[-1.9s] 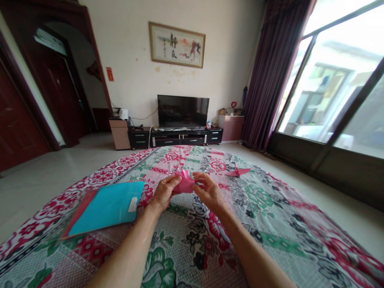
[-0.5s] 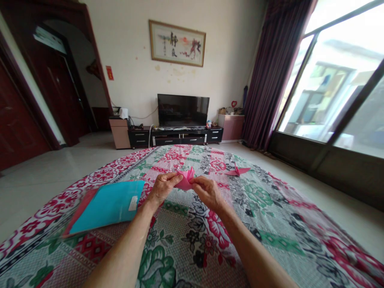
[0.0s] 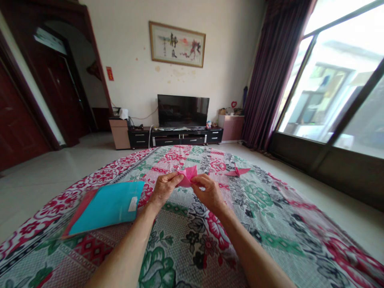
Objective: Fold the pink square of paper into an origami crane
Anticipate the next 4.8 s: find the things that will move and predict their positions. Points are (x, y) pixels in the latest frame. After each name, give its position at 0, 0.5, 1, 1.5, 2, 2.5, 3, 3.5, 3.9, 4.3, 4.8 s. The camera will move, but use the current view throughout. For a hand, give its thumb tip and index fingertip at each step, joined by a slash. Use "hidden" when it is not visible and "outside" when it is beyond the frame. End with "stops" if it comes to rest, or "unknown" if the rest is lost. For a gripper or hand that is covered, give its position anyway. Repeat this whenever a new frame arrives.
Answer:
partly folded pink origami paper: (188, 177) (188, 179) (185, 181) (187, 180) (188, 179) (189, 175) (197, 176) (199, 178) (199, 178) (193, 178) (184, 176)
left hand: (184, 176)/(181, 184) (184, 177)/(180, 185) (185, 178)/(185, 182) (186, 183)/(189, 181) (186, 183)/(187, 181) (185, 182)/(188, 175) (188, 185)/(192, 179) (191, 186)/(195, 181) (192, 185)/(196, 181) (187, 181)/(189, 180) (182, 176)/(182, 175)
right hand: (194, 185)/(190, 183) (194, 186)/(190, 185) (191, 187)/(189, 188) (193, 186)/(191, 185) (196, 187)/(191, 184) (194, 178)/(196, 176) (198, 180)/(196, 181) (197, 182)/(196, 181) (196, 182)/(195, 180) (196, 180)/(195, 182) (190, 184)/(191, 177)

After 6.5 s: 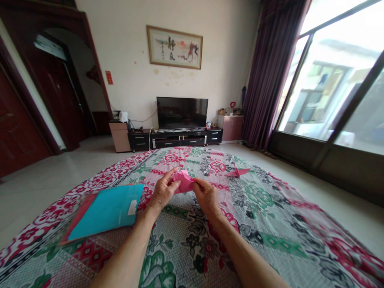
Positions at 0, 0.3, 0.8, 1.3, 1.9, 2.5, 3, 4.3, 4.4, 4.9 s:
partly folded pink origami paper: (184, 182) (184, 184) (183, 188) (184, 186) (185, 187) (183, 191) (181, 190) (187, 184) (187, 185) (183, 197)
left hand: (181, 180)/(177, 167) (182, 181)/(182, 170) (181, 180)/(183, 179) (183, 187)/(180, 170) (185, 186)/(189, 179) (184, 183)/(184, 186) (180, 179)/(182, 181) (186, 187)/(185, 188) (186, 187)/(186, 187) (184, 183)/(183, 186)
right hand: (194, 184)/(190, 180) (195, 185)/(190, 181) (194, 188)/(188, 186) (195, 188)/(190, 188) (191, 187)/(189, 190) (189, 188)/(187, 192) (188, 191)/(186, 193) (191, 184)/(189, 183) (192, 184)/(189, 185) (185, 190)/(186, 194)

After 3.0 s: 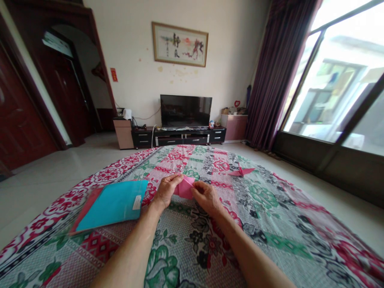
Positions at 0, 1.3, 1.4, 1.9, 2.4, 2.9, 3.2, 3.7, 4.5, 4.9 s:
partly folded pink origami paper: (185, 187) (191, 182) (191, 182) (187, 194) (191, 188) (194, 187) (194, 191) (193, 189) (191, 181) (189, 182)
left hand: (184, 176)/(186, 179) (190, 184)/(189, 185) (190, 185)/(190, 185) (189, 181)/(188, 183) (186, 177)/(188, 185) (192, 187)/(192, 190) (195, 189)/(194, 192) (192, 186)/(190, 191) (191, 182)/(190, 185) (192, 186)/(192, 189)
right hand: (192, 189)/(190, 191) (196, 182)/(193, 181) (196, 182)/(193, 182) (189, 187)/(190, 192) (195, 182)/(194, 187) (198, 180)/(196, 186) (197, 181)/(195, 185) (199, 181)/(196, 186) (196, 182)/(198, 186) (195, 183)/(196, 187)

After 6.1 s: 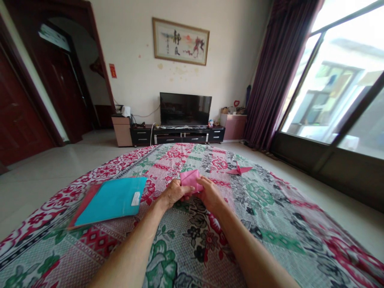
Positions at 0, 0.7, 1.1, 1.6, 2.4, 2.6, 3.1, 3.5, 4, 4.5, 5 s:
partly folded pink origami paper: (191, 181) (196, 182) (198, 177) (197, 175) (193, 175) (193, 178) (197, 176) stops
left hand: (195, 188)/(194, 192) (194, 182)/(198, 187) (186, 173)/(186, 175) (196, 185)/(199, 177) (191, 179)/(190, 175) (187, 177)/(188, 178) (188, 177)/(187, 172) (187, 177)/(189, 169) (188, 176)/(189, 173) (188, 176)/(189, 177) (189, 178)/(190, 177)
right hand: (198, 178)/(195, 178) (199, 183)/(198, 181) (203, 179)/(202, 177) (205, 172)/(200, 175) (196, 179)/(195, 175) (196, 181)/(195, 179) (196, 180)/(197, 179) (196, 180)/(196, 177) (195, 180)/(195, 178) (195, 181)/(203, 169) (195, 181)/(200, 170)

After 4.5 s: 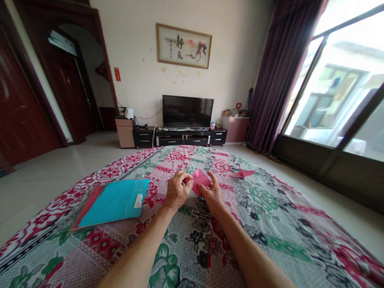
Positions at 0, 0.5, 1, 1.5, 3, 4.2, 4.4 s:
partly folded pink origami paper: (200, 181) (200, 181) (197, 183) (196, 187) (194, 175) (198, 177) (198, 177)
left hand: (191, 179)/(192, 180) (192, 181)/(193, 180) (188, 187)/(196, 185) (186, 191)/(190, 192) (189, 183)/(188, 187) (192, 181)/(195, 176) (193, 182)/(193, 167)
right hand: (199, 184)/(206, 172) (198, 184)/(203, 173) (198, 187)/(202, 175) (199, 187)/(198, 183) stops

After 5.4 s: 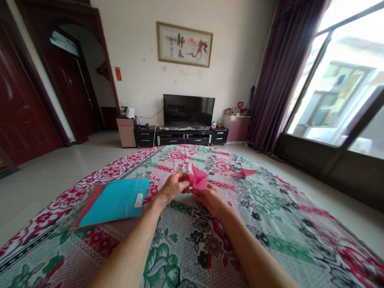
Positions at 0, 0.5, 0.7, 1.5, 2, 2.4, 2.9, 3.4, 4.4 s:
left hand: (193, 182)/(193, 179) (193, 186)/(194, 185) (191, 186)/(193, 184) (188, 183)/(195, 182) (193, 180)/(195, 180) (194, 178)/(191, 174) (194, 177)/(194, 179) stops

